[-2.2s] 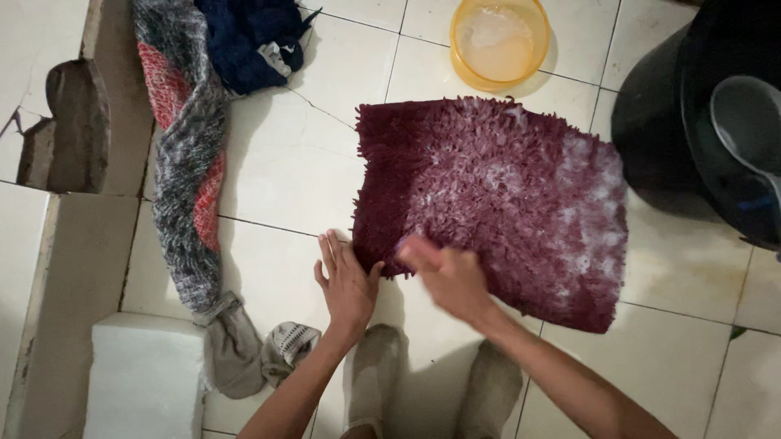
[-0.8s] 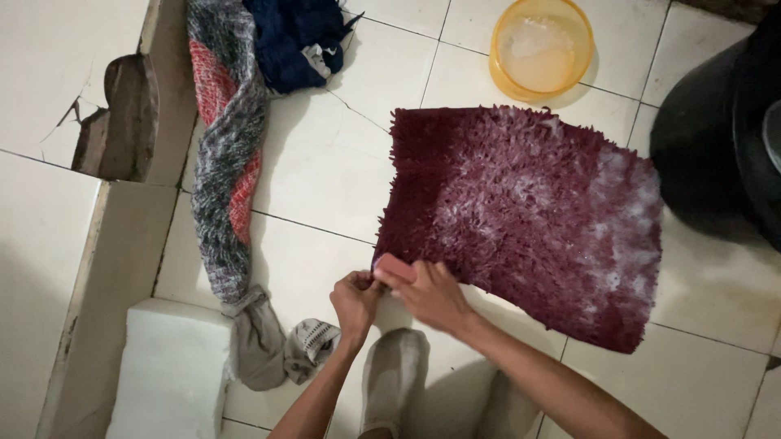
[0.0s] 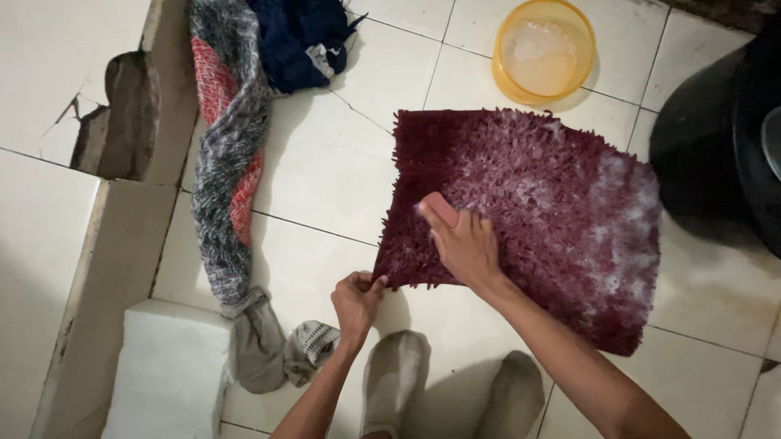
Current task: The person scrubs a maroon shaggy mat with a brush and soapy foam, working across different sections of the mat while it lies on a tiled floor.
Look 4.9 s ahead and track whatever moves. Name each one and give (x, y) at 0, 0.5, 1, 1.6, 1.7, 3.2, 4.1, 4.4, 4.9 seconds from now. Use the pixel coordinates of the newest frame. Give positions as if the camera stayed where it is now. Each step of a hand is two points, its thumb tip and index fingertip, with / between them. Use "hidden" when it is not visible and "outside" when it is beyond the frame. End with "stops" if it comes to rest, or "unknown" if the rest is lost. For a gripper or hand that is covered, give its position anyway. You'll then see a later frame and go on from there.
pink scrub brush: (441, 211) (448, 201) (426, 228) (459, 212) (459, 214) (438, 246) (388, 275) (443, 223) (457, 204)
right hand: (431, 227)/(421, 202) (432, 223)/(420, 198) (426, 250)/(406, 230) (447, 238)/(438, 208) (446, 236)/(442, 203) (433, 253)/(427, 251) (389, 290)/(379, 274) (428, 237)/(425, 215) (446, 223)/(436, 200)

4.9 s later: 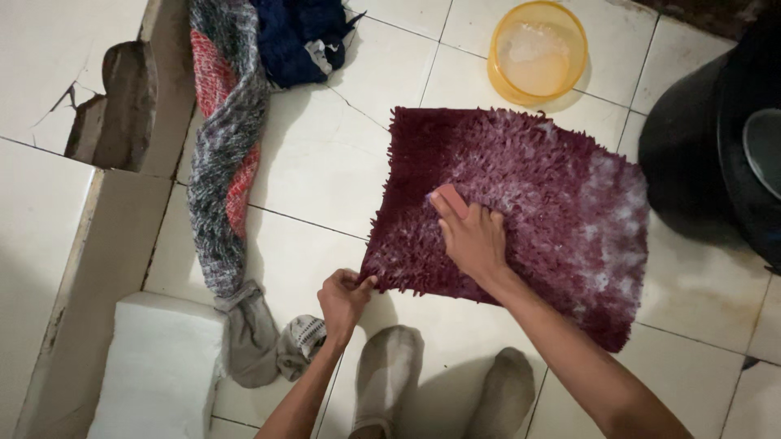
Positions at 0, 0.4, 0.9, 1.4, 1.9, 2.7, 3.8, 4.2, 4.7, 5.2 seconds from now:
pink scrub brush: (453, 202) (403, 247) (386, 269) (386, 273) (447, 234) (420, 270) (407, 253) (415, 223) (408, 209) (407, 189)
left hand: (374, 278)/(362, 283) (373, 278)/(359, 284) (368, 280)/(360, 283) (366, 279)/(359, 283) (363, 280)/(354, 284) (407, 299)/(403, 276) (408, 308)/(404, 289) (410, 307)/(407, 279) (407, 326)/(405, 301) (411, 311)/(408, 277)
right hand: (441, 221)/(432, 198) (403, 256)/(417, 268) (392, 272)/(362, 271) (395, 279)/(376, 272) (441, 242)/(433, 235) (423, 287)/(415, 251) (398, 269)/(382, 257) (411, 239)/(396, 227) (411, 220)/(394, 203) (402, 206)/(388, 199)

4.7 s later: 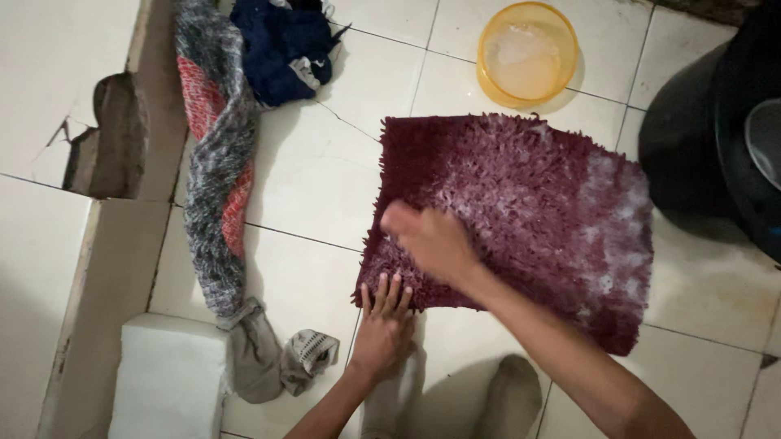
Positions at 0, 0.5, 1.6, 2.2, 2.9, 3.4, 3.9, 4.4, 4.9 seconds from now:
pink scrub brush: (403, 221) (400, 200) (400, 207) (392, 239) (389, 257) (390, 264) (402, 234) (438, 184) (431, 193)
left hand: (409, 337)/(406, 312) (412, 322)/(407, 287) (415, 323)/(410, 287) (416, 324)/(410, 286) (416, 327)/(409, 291) stops
right hand: (406, 231)/(389, 215) (396, 218)/(382, 212) (392, 211)/(384, 202) (390, 242)/(377, 245) (382, 268)/(390, 276) (396, 257)/(388, 261) (401, 243)/(393, 239) (426, 206)/(421, 180) (426, 211)/(413, 189)

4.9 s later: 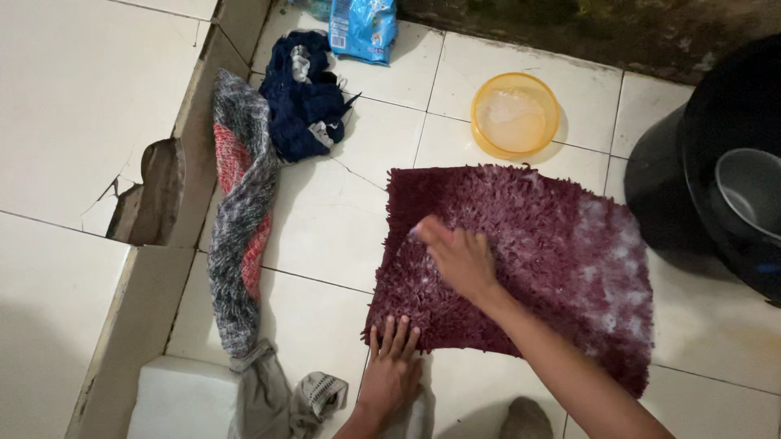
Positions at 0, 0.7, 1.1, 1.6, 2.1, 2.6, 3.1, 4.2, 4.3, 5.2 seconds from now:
pink scrub brush: (436, 233) (444, 226) (453, 261) (435, 226) (429, 210) (432, 201) (421, 211) (470, 219) (471, 222) (499, 246)
yellow plastic bowl: (515, 116) (515, 116) (515, 116) (515, 116) (515, 116) (515, 116) (515, 116) (515, 116) (515, 116) (499, 136)
left hand: (420, 363)/(413, 329) (420, 367)/(413, 329) (421, 356)/(402, 339) (400, 307)/(404, 277) (405, 308)/(404, 279) (406, 307)/(405, 280) (406, 309)/(405, 282) (416, 284)/(412, 266) (426, 258)/(422, 243) (437, 236)/(427, 233)
right hand: (431, 250)/(419, 230) (440, 242)/(432, 213) (449, 279)/(442, 249) (432, 250)/(418, 228) (428, 233)/(433, 224) (435, 224)/(430, 227) (432, 231)/(414, 223) (462, 241)/(480, 205) (470, 230)/(489, 206) (501, 168)/(502, 156)

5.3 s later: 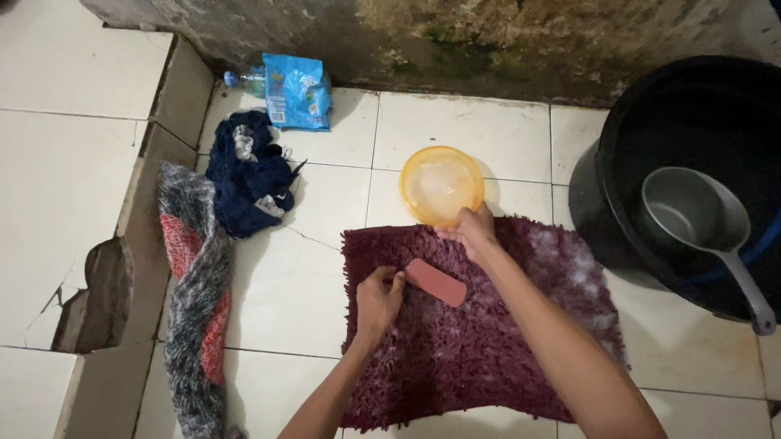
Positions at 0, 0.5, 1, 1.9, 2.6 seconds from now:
yellow plastic bowl: (442, 187) (449, 193) (444, 204) (434, 205) (435, 206)
left hand: (402, 272)/(395, 269) (394, 276)/(388, 271) (392, 277)/(386, 272) (387, 276)/(379, 270) (386, 274)/(377, 267)
right hand: (460, 210)/(457, 199) (476, 215)/(473, 201) (476, 221)/(472, 209) (466, 220)/(473, 183) (466, 216)/(478, 182)

